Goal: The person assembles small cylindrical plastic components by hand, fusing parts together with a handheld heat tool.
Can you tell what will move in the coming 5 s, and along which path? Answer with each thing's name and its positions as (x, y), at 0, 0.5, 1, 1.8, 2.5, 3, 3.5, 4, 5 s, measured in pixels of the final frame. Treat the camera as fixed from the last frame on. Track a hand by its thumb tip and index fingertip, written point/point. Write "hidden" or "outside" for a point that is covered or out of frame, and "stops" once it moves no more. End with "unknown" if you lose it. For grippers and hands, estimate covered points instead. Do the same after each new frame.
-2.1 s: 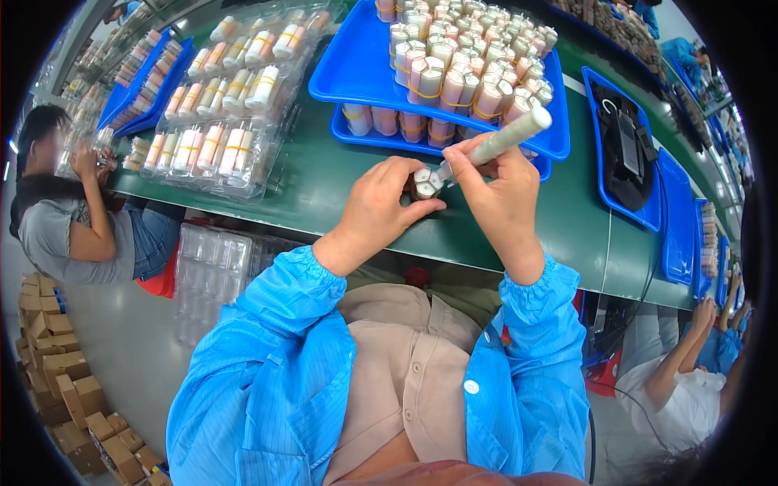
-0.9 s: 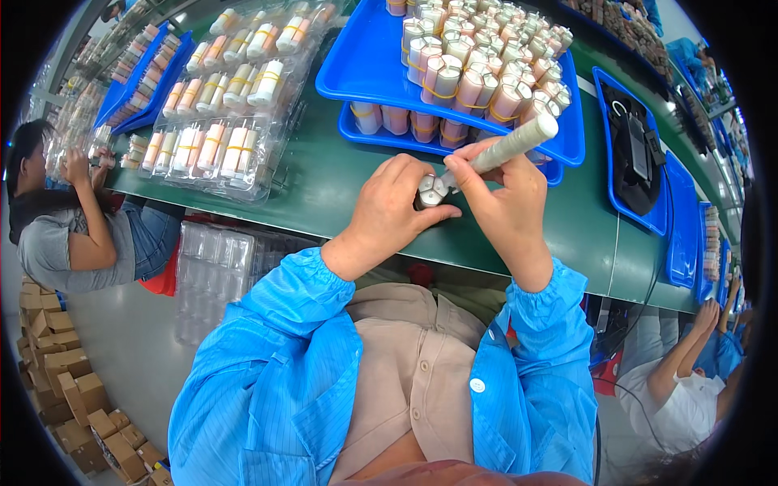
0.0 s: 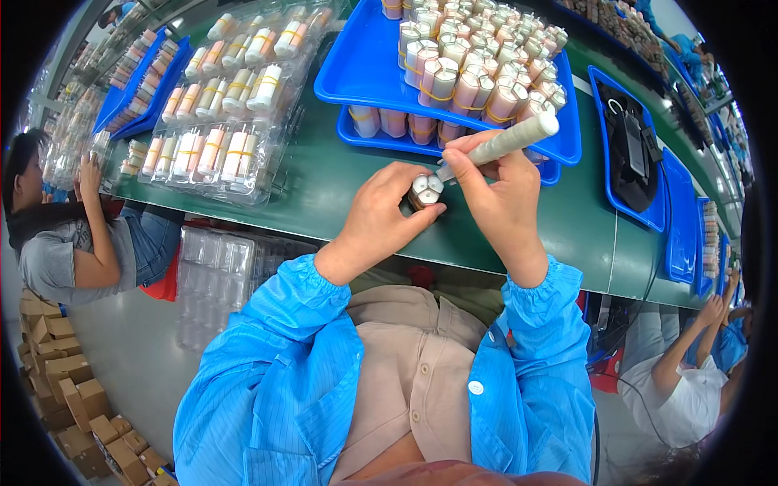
pale handheld tool with metal tip: (501, 145) (483, 144) (492, 184) (450, 214) (435, 198) (505, 165) (495, 159) (529, 157) (544, 168)
rubber-banded bundle of small tubes: (424, 192) (427, 189) (289, 94) hidden hidden (238, 23) stops
rubber-banded bundle of small tubes: (393, 7) (393, 7) (393, 7) (393, 7) (396, 3) (382, 74) (366, 169) (450, 207) (451, 206)
rubber-banded bundle of small tubes: hidden hidden hidden hidden hidden (396, 184) (396, 162) stops
left hand: (438, 208)/(428, 170) (438, 205)/(431, 173) (330, 112)/(302, 66) outside (397, 3)/outside (373, 181)/(400, 143) (385, 173)/(385, 133) (456, 227)/(451, 187) (453, 225)/(455, 178)
right hand: (448, 154)/(459, 146) (433, 165)/(452, 152) (453, 180)/(467, 172) (430, 200)/(446, 188) (436, 200)/(444, 186) (458, 164)/(476, 158) (455, 163)/(469, 160) (482, 158)/(491, 157) (490, 167)/(498, 162)

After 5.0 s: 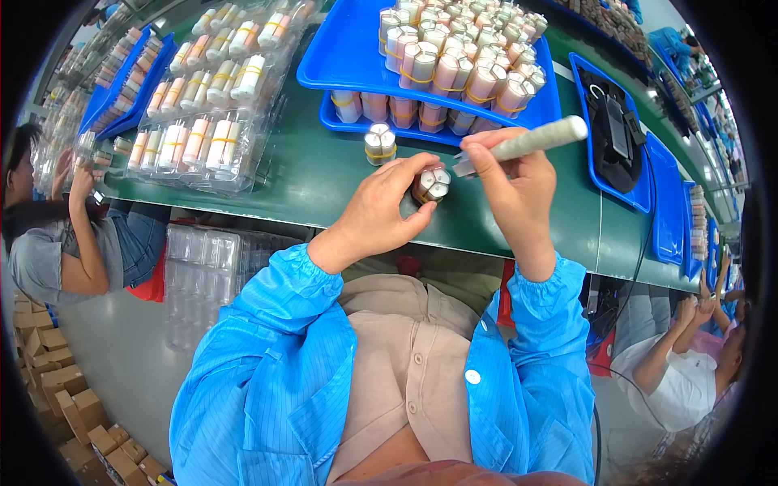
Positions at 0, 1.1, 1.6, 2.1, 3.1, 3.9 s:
pale handheld tool with metal tip: (523, 145) (490, 136) (518, 134) (462, 177) (508, 145) (418, 172)
rubber-banded bundle of small tubes: (432, 185) (428, 187) (421, 189) outside (243, 8) (243, 8)
rubber-banded bundle of small tubes: (379, 145) (379, 145) (379, 145) (379, 145) (394, 147) (403, 170)
left hand: (435, 206)/(435, 159) (435, 207)/(428, 168) (424, 209)/(430, 171) outside (397, 171)/(394, 126) (417, 186)/(411, 151)
right hand: (469, 146)/(477, 141) (444, 149)/(452, 140) (467, 135)/(474, 128) (421, 175)/(435, 168) (458, 142)/(468, 138) (421, 158)/(424, 146)

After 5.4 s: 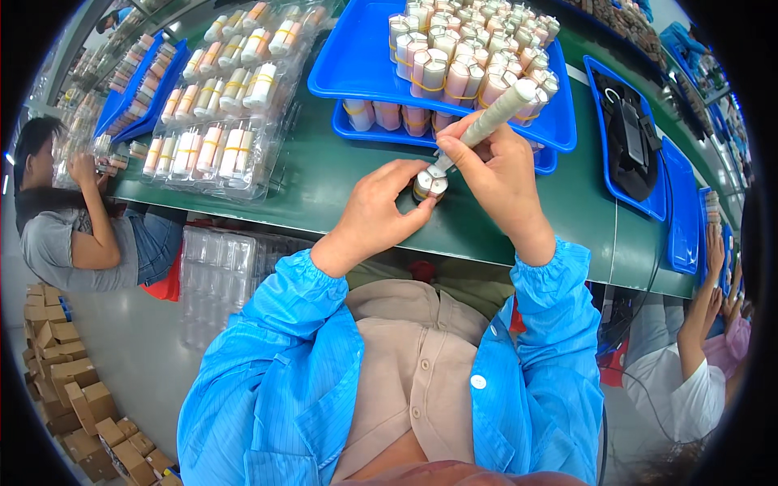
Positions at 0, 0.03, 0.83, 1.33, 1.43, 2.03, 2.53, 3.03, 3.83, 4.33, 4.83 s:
pale handheld tool with metal tip: (487, 124) (486, 124) (502, 145) (443, 201) (442, 203) (455, 193) (461, 184) (497, 169) (525, 144) (468, 189) (528, 143)
rubber-banded bundle of small tubes: (429, 185) (428, 184) (398, 189) outside (277, 2) (278, 11) stops
rubber-banded bundle of small tubes: hidden hidden hidden (429, 73) (429, 73) (429, 73) (425, 70) (365, 165) (438, 184) stops
rubber-banded bundle of small tubes: hidden hidden hidden hidden hidden hidden (400, 39) (338, 150) (345, 154) stops
left hand: (431, 200)/(428, 165) (431, 200)/(428, 166) (406, 202)/(403, 165) outside (289, 1)/outside (406, 87)/(413, 39) (434, 92)/(427, 49) (376, 179)/(362, 145) (442, 202)/(443, 164) stops
right hand: (442, 142)/(448, 135) (442, 142)/(448, 136) (452, 152)/(460, 143) (419, 192)/(435, 181) (419, 194)/(435, 183) (425, 182)/(441, 173) (430, 176)/(446, 167) (447, 159)/(463, 158) (477, 149)/(484, 145) (445, 170)/(456, 161) (476, 147)/(484, 140)

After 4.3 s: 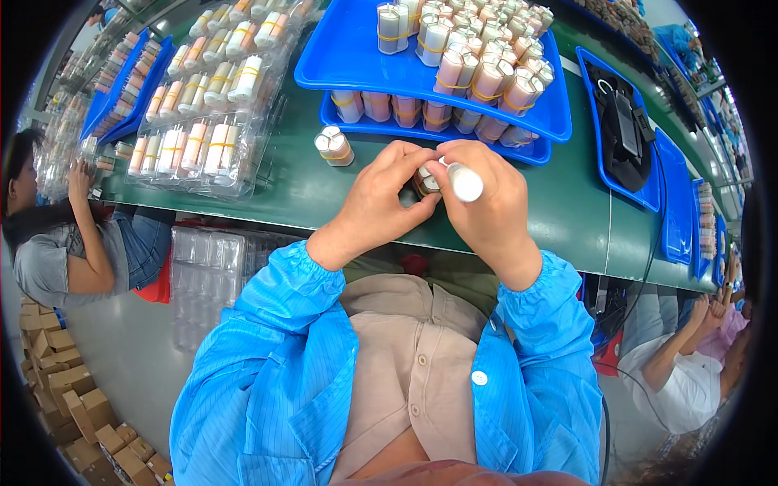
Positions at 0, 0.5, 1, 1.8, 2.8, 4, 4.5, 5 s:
pale handheld tool with metal tip: (462, 181) (523, 133) (463, 181) (493, 118) (505, 151) hidden (479, 175) (489, 152)
rubber-banded bundle of small tubes: (427, 180) (433, 179) (428, 178) (431, 171) (389, 170) outside (271, 5) hidden
clear plastic compartment tray: (222, 283) (222, 283) (222, 283) (222, 283) (222, 283) (222, 283) (222, 283) (208, 289)
left hand: (435, 194)/(438, 154) (438, 194)/(433, 151) (434, 194)/(432, 158) (432, 189)/(422, 151) (359, 171)/(398, 127) outside (196, 294)/(188, 293) (249, 294)/(241, 292)
right hand: (437, 161)/(449, 152) (469, 137)/(477, 130) (441, 163)/(447, 147) (447, 133)/(453, 127) (456, 153)/(466, 148) unknown

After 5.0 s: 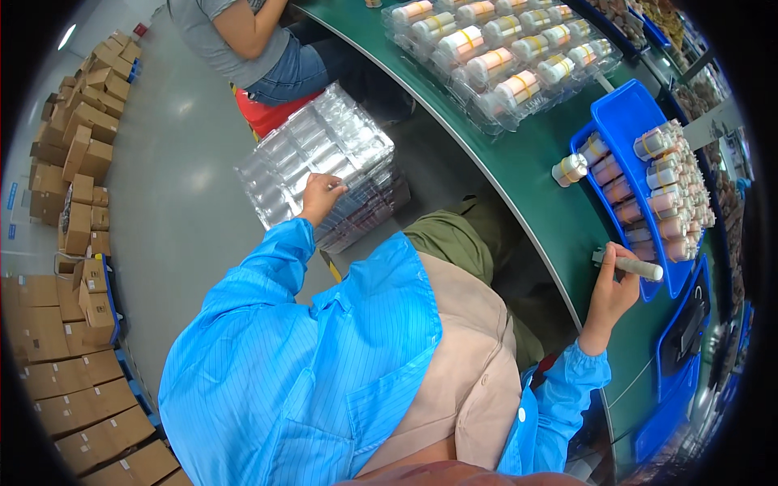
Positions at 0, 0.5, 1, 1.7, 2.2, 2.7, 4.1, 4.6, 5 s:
pale handheld tool with metal tip: (630, 265) (632, 266) (632, 261) (608, 273) (600, 280) (605, 277) (649, 254) (663, 273) (651, 250)
rubber-banded bundle of small tubes: (569, 170) (569, 170) (569, 170) (569, 170) (569, 170) (569, 170) (593, 239) stops
clear plastic compartment tray: (315, 153) (315, 157) (308, 152) outside (533, 40) (524, 36) stops
left hand: (344, 190)/(339, 182) (332, 179)/(332, 178) (297, 164)/(294, 156) outside (533, 36)/(518, 22) (505, 64)/(497, 56) (581, 251)/(601, 230) (576, 243)/(612, 224) (580, 256)/(592, 226)
right hand: (610, 249)/(613, 248) (612, 248)/(614, 248) (613, 246)/(614, 245) (595, 253)/(609, 258) (592, 258)/(607, 263) (591, 256)/(604, 261) (624, 232)/(630, 236) (638, 239)/(640, 240) (626, 229)/(631, 230)

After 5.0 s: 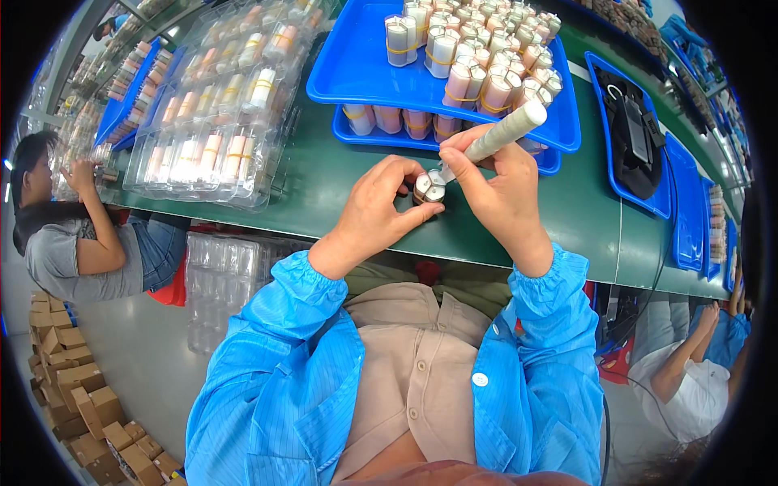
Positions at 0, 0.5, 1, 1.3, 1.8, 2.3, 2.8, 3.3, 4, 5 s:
pale handheld tool with metal tip: (495, 139) (514, 143) (489, 138) (470, 183) (475, 164) (477, 176) (461, 192) (478, 194) (490, 147) (499, 131)
rubber-banded bundle of small tubes: (428, 190) (429, 190) (428, 189) (427, 191) (392, 184) (294, 163) (210, 151) stops
rubber-banded bundle of small tubes: (400, 41) (400, 41) (400, 41) (400, 41) (400, 41) (400, 41) (400, 41) (396, 54) (423, 193) (427, 189)
left hand: (437, 209)/(421, 175) (427, 206)/(429, 164) (435, 210)/(429, 173) (432, 203)/(432, 170) (371, 177)/(411, 149) (222, 141)/(207, 112) (329, 102)/(321, 68) (412, 79)/(386, 36) (431, 209)/(421, 171) (440, 212)/(420, 173)
right hand: (444, 153)/(453, 144) (453, 158)/(459, 146) (440, 153)/(448, 145) (434, 166)/(443, 155) (436, 172)/(450, 164) (440, 177)/(455, 175) (431, 186)/(446, 178) (441, 189)/(458, 180) (444, 160)/(456, 156) (447, 147)/(457, 143)

